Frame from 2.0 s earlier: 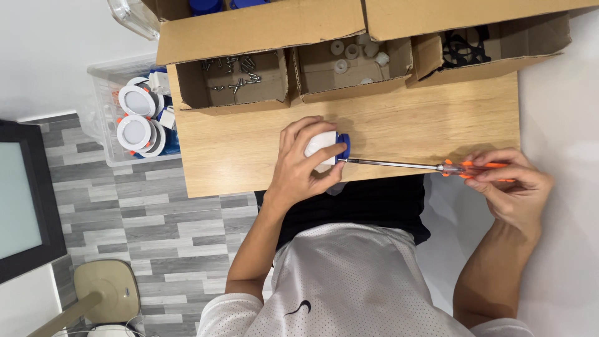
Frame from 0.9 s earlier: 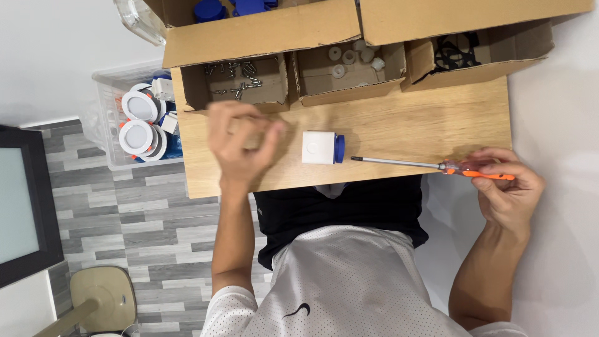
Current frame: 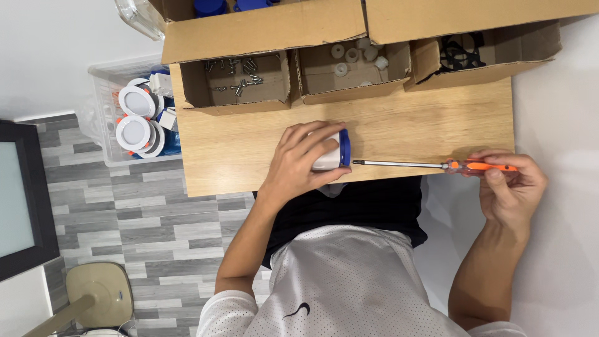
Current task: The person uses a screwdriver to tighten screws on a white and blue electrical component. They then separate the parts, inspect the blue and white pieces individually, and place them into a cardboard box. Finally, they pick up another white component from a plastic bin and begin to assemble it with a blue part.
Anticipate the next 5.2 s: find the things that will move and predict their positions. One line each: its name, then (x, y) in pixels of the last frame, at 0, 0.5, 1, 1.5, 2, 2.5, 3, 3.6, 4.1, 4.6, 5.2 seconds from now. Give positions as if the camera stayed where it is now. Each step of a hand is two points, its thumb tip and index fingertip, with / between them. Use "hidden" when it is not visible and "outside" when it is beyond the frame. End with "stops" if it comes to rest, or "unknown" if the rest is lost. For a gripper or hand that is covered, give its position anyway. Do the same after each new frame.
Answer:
orange-handled screwdriver: (443, 166) (436, 164) (428, 165) stops
left hand: (352, 168)/(335, 148) (346, 164)/(346, 150) (345, 164)/(348, 149) (346, 163)/(348, 149) (345, 163)/(350, 150) stops
right hand: (491, 170)/(491, 163) (480, 169)/(484, 162) (470, 158)/(461, 157) (459, 176)/(471, 168) (464, 167)/(464, 157) (461, 174)/(461, 156) (461, 174)/(473, 162) (461, 170)/(463, 162) (471, 153)/(457, 160) (458, 178)/(468, 165) (458, 170)/(463, 162)

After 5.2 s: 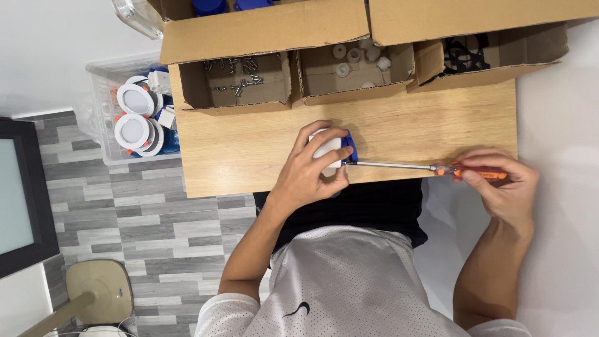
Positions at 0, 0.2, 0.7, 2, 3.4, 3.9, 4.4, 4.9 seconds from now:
orange-handled screwdriver: (432, 168) (433, 167) (437, 171) (440, 146) (425, 138) (429, 134) stops
blue socket with flip lid and black back: (349, 147) (349, 148) (349, 148) (353, 158) (340, 176) (307, 167) (291, 179) (291, 188)
white plastic socket housing: (327, 151) (327, 151) (326, 150) (337, 156) stops
left hand: (343, 163)/(349, 153) (342, 162)/(349, 154) (345, 161)/(348, 155) (333, 144)/(316, 134) (357, 193)/(348, 162) (289, 191)/(295, 142) (257, 191)/(285, 153) (257, 193)/(288, 159)
right hand: (461, 173)/(466, 165) (458, 177)/(470, 165) (466, 178)/(469, 165) (470, 163)/(481, 154) (438, 166)/(449, 162) (391, 285)/(395, 277) (348, 279)/(341, 269) outside

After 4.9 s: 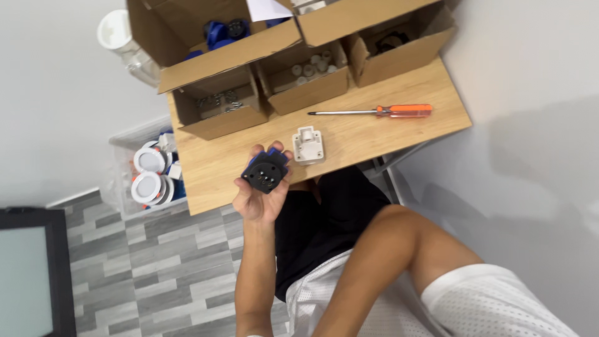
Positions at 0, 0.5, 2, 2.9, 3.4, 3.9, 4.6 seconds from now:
orange-handled screwdriver: (374, 112) (374, 112) (374, 112) (377, 95) outside outside outside
blue socket with flip lid and black back: (266, 171) (271, 181) (39, 194) outside outside outside outside
left hand: (238, 179)/(260, 150) (260, 206)/(256, 167) outside outside outside outside outside
right hand: (276, 315)/(267, 310) (281, 169)/(273, 157) (369, 85)/(365, 82) (384, 97)/(361, 86) outside outside outside/(259, 13)

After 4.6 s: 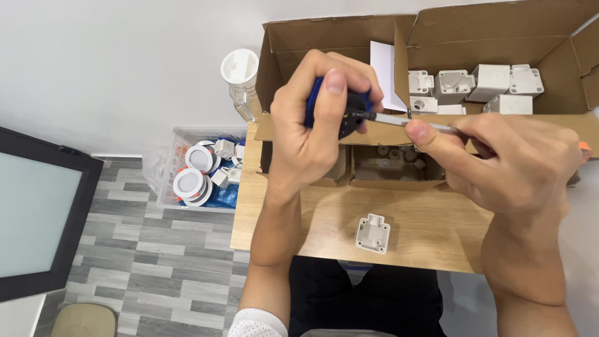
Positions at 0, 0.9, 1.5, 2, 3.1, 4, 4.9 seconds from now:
orange-handled screwdriver: (457, 132) (416, 143) (449, 163) (436, 165) (424, 146) (423, 166) (421, 144)
blue socket with flip lid and black back: (341, 109) (315, 100) (313, 130) (333, 136) (313, 112) (324, 131) (328, 100)
left hand: (337, 77)/(359, 92) (325, 71)/(335, 89) (295, 100)/(324, 110) (329, 109)/(351, 119) (297, 82)/(326, 90) (304, 102)/(338, 112) (316, 58)/(336, 79)
right hand: (422, 114)/(410, 134) (390, 140)/(373, 127) (460, 141)/(411, 151) (444, 145)/(400, 158) (435, 132)/(392, 132) (434, 148)/(383, 159) (441, 129)/(379, 127)

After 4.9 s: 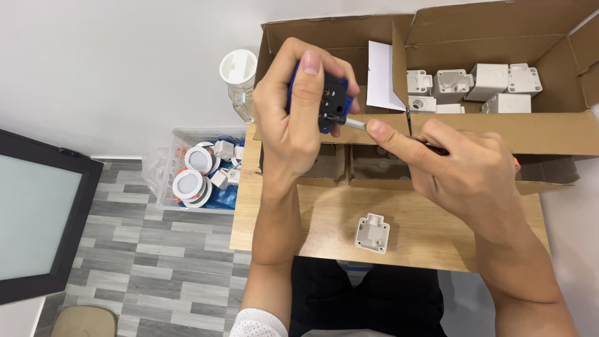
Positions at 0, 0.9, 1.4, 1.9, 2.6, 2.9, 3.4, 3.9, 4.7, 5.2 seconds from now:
orange-handled screwdriver: (419, 144) outside (519, 318) (491, 310) hidden hidden outside outside (542, 132) (517, 129)
blue socket with flip lid and black back: (326, 99) (280, 107) (283, 103) (292, 97) (302, 99) (290, 91) (372, 66) (424, 80) (431, 85) (436, 91)
left hand: (313, 57)/(334, 79) (249, 94)/(274, 74) (260, 88)/(270, 69) (269, 82)/(280, 63) (280, 88)/(287, 66) (271, 106)/(275, 50) (366, 103)/(358, 29) (432, 125)/(410, 29) (442, 124)/(452, 37) (423, 131)/(455, 38)
right hand: (440, 128)/(378, 127) outside outside (572, 234)/outside unknown

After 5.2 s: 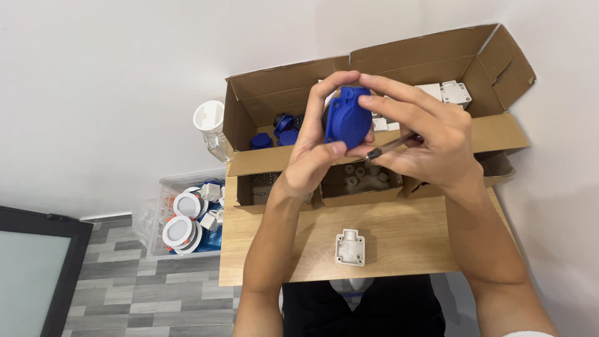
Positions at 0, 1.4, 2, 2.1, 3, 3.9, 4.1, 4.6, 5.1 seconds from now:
orange-handled screwdriver: (412, 138) (432, 142) (468, 141) (470, 140) (428, 178) (404, 188) (401, 190) (402, 193) (420, 167)
blue socket with flip lid and black back: (348, 117) (346, 140) (352, 160) (352, 163) (345, 151) (344, 163) (344, 162) (344, 160) (330, 139)
left hand: (344, 149)/(353, 78) (320, 108)/(370, 122) (332, 126)/(377, 149) (333, 128)/(377, 152) (327, 121)/(369, 133) (314, 139)/(362, 126) (315, 150)/(362, 125) (323, 152)/(361, 123) (351, 158)/(348, 108)
right hand: (357, 140)/(363, 103) (389, 160)/(378, 121) (439, 137)/(406, 135) (440, 134)/(423, 145) (405, 174)/(379, 132) (352, 181)/(360, 157) (352, 185)/(360, 158) (348, 180)/(358, 157) (376, 160)/(379, 123)

